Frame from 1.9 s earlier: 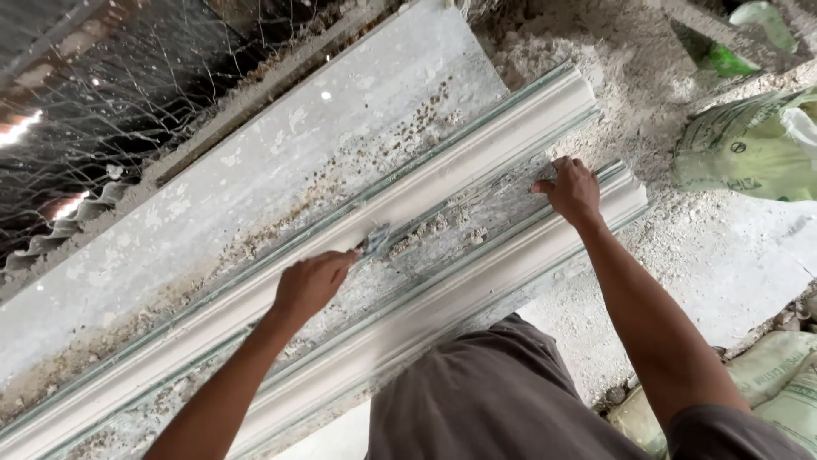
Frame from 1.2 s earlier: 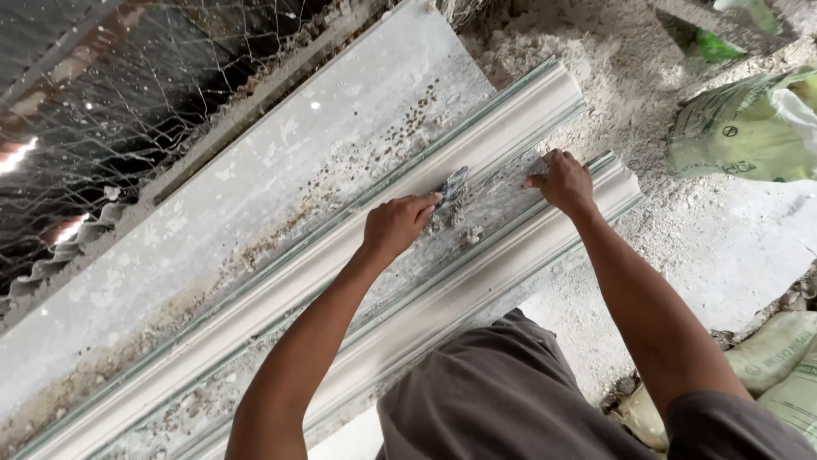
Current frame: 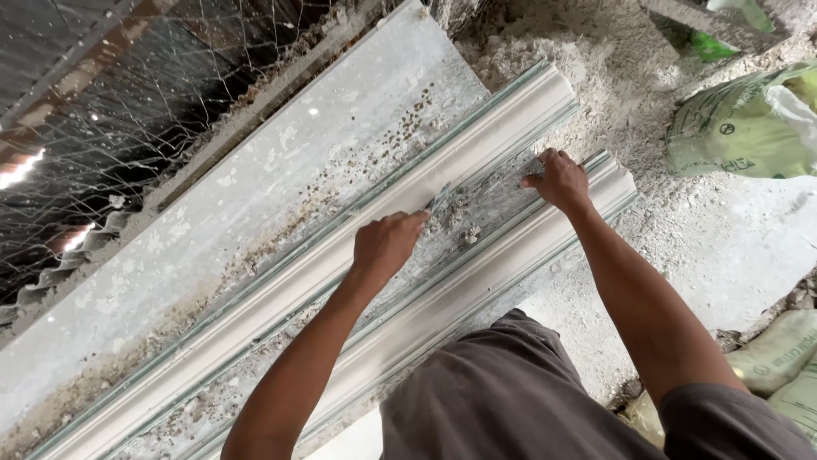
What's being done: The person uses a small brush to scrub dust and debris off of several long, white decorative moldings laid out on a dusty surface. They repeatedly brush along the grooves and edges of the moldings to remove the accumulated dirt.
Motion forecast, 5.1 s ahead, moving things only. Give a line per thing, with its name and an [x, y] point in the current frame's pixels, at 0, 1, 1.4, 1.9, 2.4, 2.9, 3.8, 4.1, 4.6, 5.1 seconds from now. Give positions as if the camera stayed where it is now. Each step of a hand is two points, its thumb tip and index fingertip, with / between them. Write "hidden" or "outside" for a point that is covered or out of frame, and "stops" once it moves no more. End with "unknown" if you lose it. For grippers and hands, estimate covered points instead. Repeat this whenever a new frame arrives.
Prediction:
metal putty knife with dark purple handle: [431, 204] [433, 207] [438, 212] [429, 214] [450, 195] [457, 190] [525, 150] [480, 174] [495, 172] [536, 155]
left hand: [422, 226]/[425, 217] [428, 231]/[429, 218] [433, 235]/[438, 217] [417, 239]/[421, 226] [439, 211]/[445, 199] [444, 204]/[449, 193] [501, 169]/[507, 157] [470, 185]/[478, 172] [489, 184]/[485, 165] [508, 177]/[512, 162]
right hand: [520, 184]/[543, 159] [522, 182]/[546, 155] [521, 180]/[546, 154] [522, 185]/[546, 159] [524, 187]/[549, 164] [528, 187]/[553, 145] [530, 191]/[563, 143] [528, 193]/[562, 148] [521, 198]/[553, 152] [522, 197]/[553, 151]

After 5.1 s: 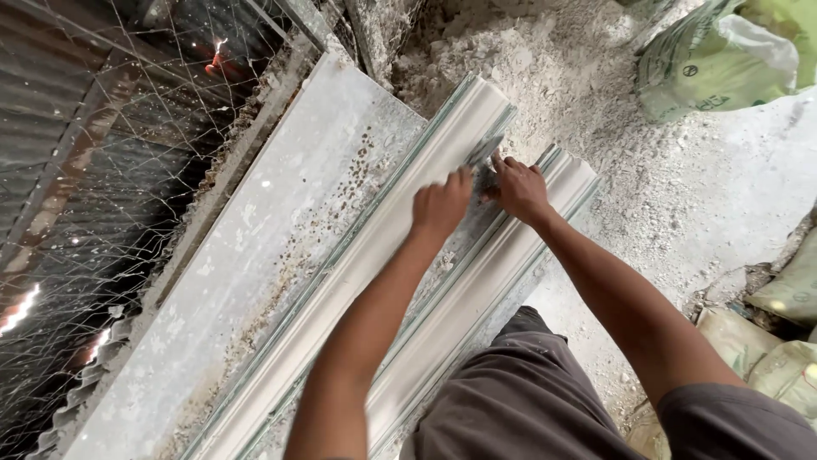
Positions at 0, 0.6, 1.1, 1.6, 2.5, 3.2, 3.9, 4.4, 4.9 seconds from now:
metal putty knife with dark purple handle: [475, 160] [452, 187] [456, 178] [406, 247] [404, 79] [412, 89] [387, 73] [362, 107] [426, 87]
left hand: [456, 189]/[455, 173] [437, 212]/[439, 192] [449, 195]/[442, 190] [401, 268]/[396, 249] [391, 110]/[396, 88] [400, 105]/[411, 106] [375, 96]/[380, 78] [350, 117]/[357, 116] [404, 91]/[401, 103]

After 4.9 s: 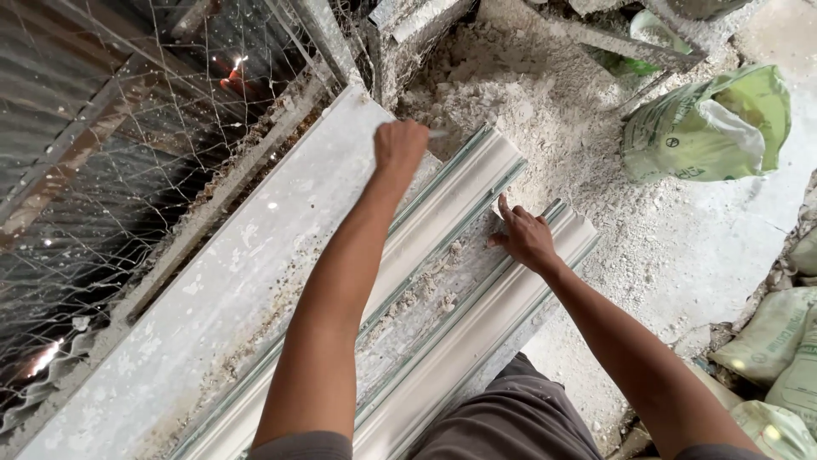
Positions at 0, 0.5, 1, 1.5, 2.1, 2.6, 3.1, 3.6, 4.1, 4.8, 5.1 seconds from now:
metal putty knife with dark purple handle: [430, 134] [372, 244] [396, 363] [345, 419] [411, 316] [413, 330] [404, 359] [469, 275] [398, 330] [423, 343] outside
left hand: [409, 137]/[406, 148] [380, 245]/[369, 235] [405, 395]/[392, 381] [350, 449]/[342, 429] [408, 342]/[409, 317] [405, 369]/[412, 347] [372, 414]/[398, 369] [454, 305]/[462, 288] [402, 359]/[407, 343] [428, 366]/[417, 345] outside
right hand: [487, 243]/[501, 194] [484, 238]/[492, 188] [465, 238]/[470, 191] [466, 232]/[471, 192] [470, 232]/[477, 192] [477, 237]/[482, 189] [480, 232]/[482, 200] [488, 224]/[490, 191] [604, 265]/[602, 253] [554, 297]/[556, 301] [474, 359]/[479, 353]

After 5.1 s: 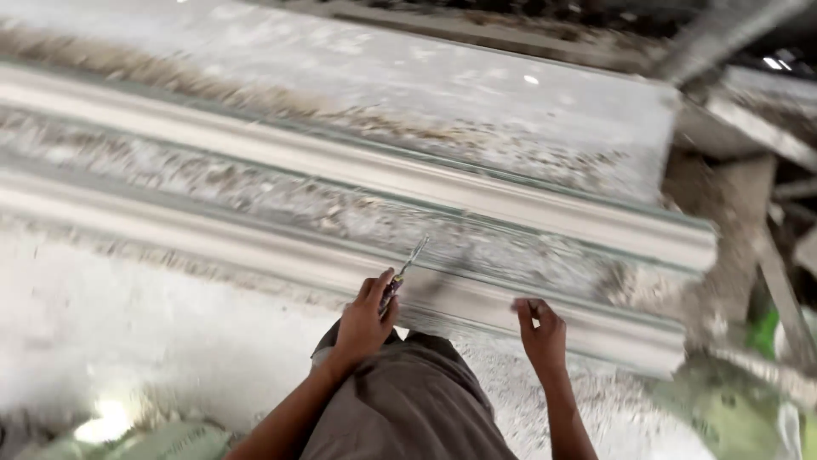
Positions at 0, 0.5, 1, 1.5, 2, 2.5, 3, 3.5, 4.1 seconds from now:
metal putty knife with dark purple handle: [400, 276] [254, 396] outside outside outside outside outside outside outside
left hand: [395, 299]/[390, 272] [260, 420]/[244, 398] outside outside outside outside outside outside outside
right hand: [521, 301]/[520, 303] [359, 311]/[362, 309] [81, 450]/[112, 444] outside outside outside outside outside outside

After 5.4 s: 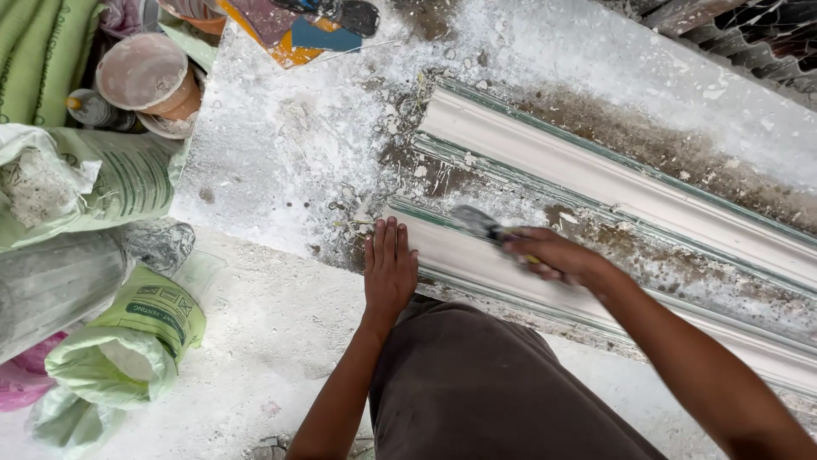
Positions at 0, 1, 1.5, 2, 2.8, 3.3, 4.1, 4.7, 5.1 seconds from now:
metal putty knife with dark purple handle: [495, 234] [474, 237] [466, 233] [402, 226] [413, 201] [508, 232] [545, 250] [568, 246] [491, 229]
left hand: [414, 253]/[401, 226] [411, 254]/[398, 228] [412, 253]/[400, 228] [396, 252]/[403, 236] [400, 208]/[411, 193] [481, 231]/[507, 233] [528, 254]/[535, 252] [551, 248]/[562, 242] [455, 220]/[488, 227]
right hand: [504, 247]/[498, 238] [478, 247]/[477, 235] [468, 245]/[464, 235] [414, 252]/[404, 234] [570, 322]/[601, 326] [563, 310]/[593, 319] [557, 305]/[588, 316] [552, 298]/[583, 307] [551, 296]/[583, 305]

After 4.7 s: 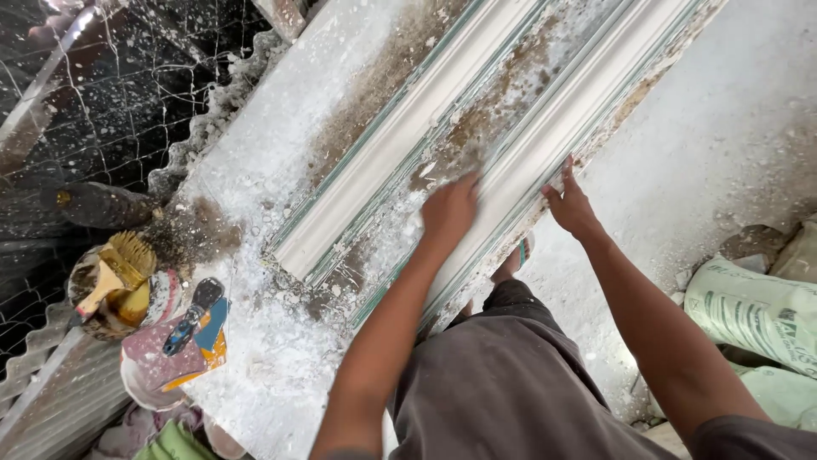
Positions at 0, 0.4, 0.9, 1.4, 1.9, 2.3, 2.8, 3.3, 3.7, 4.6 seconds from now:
metal putty knife with dark purple handle: [480, 174] [426, 249] [510, 147] [428, 235] [628, 59] [503, 200] [648, 90] [502, 208] [551, 163] [534, 179]
left hand: [473, 193]/[474, 176] [401, 282]/[422, 252] [492, 169]/[491, 170] [430, 246]/[423, 234] [619, 78]/[600, 90] [493, 219]/[487, 199] [634, 110]/[639, 96] [502, 220]/[492, 210] [550, 177]/[535, 183] [529, 193]/[516, 190]
right hand: [544, 185]/[573, 153] [540, 187]/[568, 154] [531, 188]/[558, 157] [534, 181]/[562, 148] [628, 193]/[624, 173] [690, 97]/[733, 58] [687, 105]/[732, 64] [708, 96]/[760, 51] [712, 97]/[763, 53] [716, 101]/[763, 61]

